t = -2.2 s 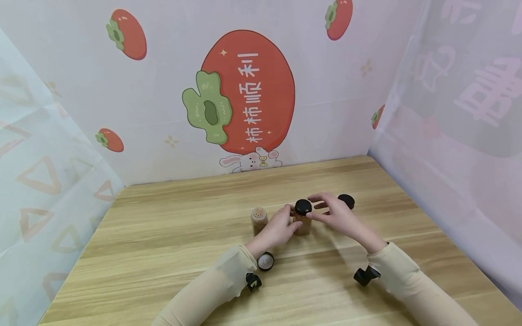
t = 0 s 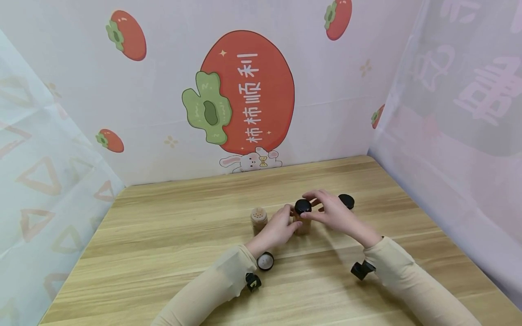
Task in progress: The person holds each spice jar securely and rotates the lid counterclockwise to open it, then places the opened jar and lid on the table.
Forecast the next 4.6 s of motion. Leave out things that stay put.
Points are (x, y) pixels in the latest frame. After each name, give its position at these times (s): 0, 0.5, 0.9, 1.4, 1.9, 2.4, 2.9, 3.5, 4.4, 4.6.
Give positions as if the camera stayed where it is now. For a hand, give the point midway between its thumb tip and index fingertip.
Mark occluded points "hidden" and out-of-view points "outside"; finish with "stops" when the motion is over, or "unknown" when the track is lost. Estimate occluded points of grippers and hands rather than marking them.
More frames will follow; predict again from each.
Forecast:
black jar lid with white liner: (303, 206) (302, 206) (303, 205) (303, 206) (302, 205) (303, 203) (304, 201) (306, 198) (310, 200) (311, 199)
right hand: (303, 206) (302, 208) (303, 207) (304, 207) (304, 207) (304, 205) (305, 202) (309, 199) stops

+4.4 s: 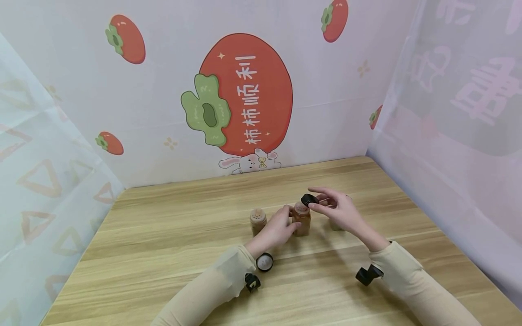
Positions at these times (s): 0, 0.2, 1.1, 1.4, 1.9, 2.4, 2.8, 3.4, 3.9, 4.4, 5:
black jar lid with white liner: (308, 200) (309, 200) (312, 203) (313, 204) (314, 205) (313, 209) (314, 208) (314, 212) (312, 219) (312, 229) (312, 241)
right hand: (311, 197) (311, 198) (315, 205) (314, 206) (316, 206) (316, 207) (317, 209) (316, 212) (314, 220) (313, 230) (314, 243)

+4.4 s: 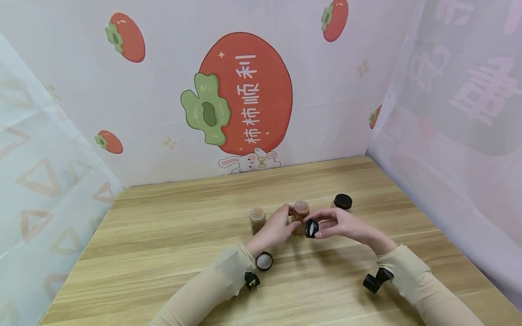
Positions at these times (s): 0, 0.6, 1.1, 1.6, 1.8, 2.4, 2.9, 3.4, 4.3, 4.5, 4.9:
black jar lid with white liner: (312, 228) (312, 240) (311, 248) (310, 252) (309, 253) (308, 253) (306, 252) (307, 251) (304, 252) (304, 252) (306, 256)
right hand: (312, 230) (313, 242) (313, 251) (311, 254) (310, 256) (309, 255) (308, 254) (308, 253) (308, 253) (308, 252) (312, 249)

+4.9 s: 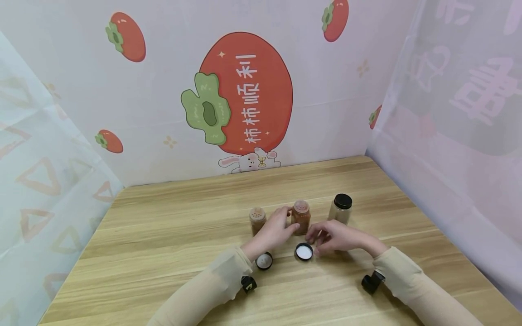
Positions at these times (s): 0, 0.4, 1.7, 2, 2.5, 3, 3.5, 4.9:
left hand: (296, 216) (294, 216) (326, 229) (330, 227) (335, 219) (337, 211) (339, 208) (340, 208)
right hand: (312, 248) (316, 242) (347, 232) (354, 227) (358, 213) (352, 202) (346, 199) (344, 202)

